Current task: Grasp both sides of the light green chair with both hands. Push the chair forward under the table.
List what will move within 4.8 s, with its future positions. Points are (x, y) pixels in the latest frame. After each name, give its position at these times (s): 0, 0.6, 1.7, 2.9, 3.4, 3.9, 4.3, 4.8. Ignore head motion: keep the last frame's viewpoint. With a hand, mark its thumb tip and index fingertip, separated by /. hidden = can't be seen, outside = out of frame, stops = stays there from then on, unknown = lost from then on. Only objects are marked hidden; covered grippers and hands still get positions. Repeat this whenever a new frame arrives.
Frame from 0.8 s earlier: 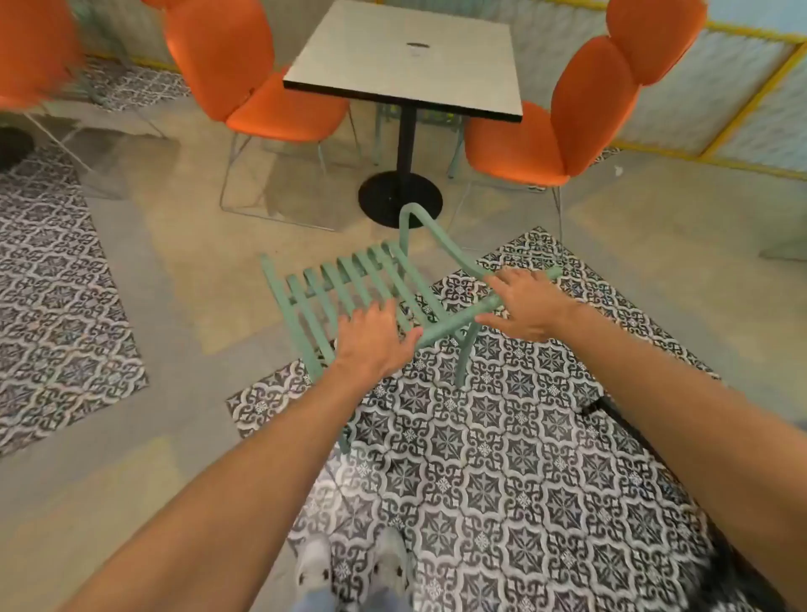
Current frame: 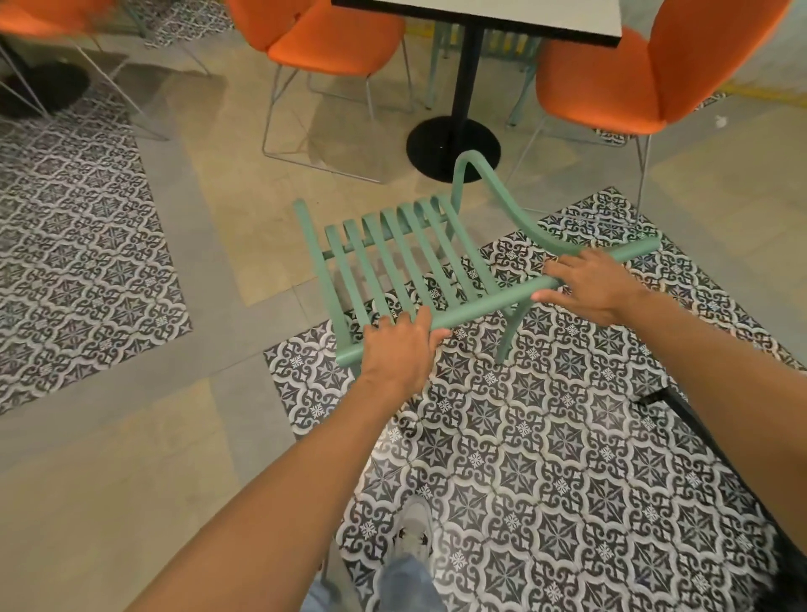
light green slatted chair: (422, 271) (331, 296) (277, 290) (396, 123) (418, 66) (430, 30) (439, 23) (443, 24)
left hand: (444, 328)/(417, 323) (301, 333)/(294, 319) (218, 308)/(225, 302) (353, 131)/(338, 137) (386, 73)/(373, 83) (405, 36)/(389, 48) (410, 24)/(398, 35) (419, 28)/(405, 42)
right hand: (536, 292)/(549, 284) (401, 332)/(440, 332) (324, 339)/(381, 337) (431, 147)/(459, 161) (455, 83)/(476, 108) (469, 45)/(486, 69) (473, 39)/(491, 62) (482, 37)/(499, 63)

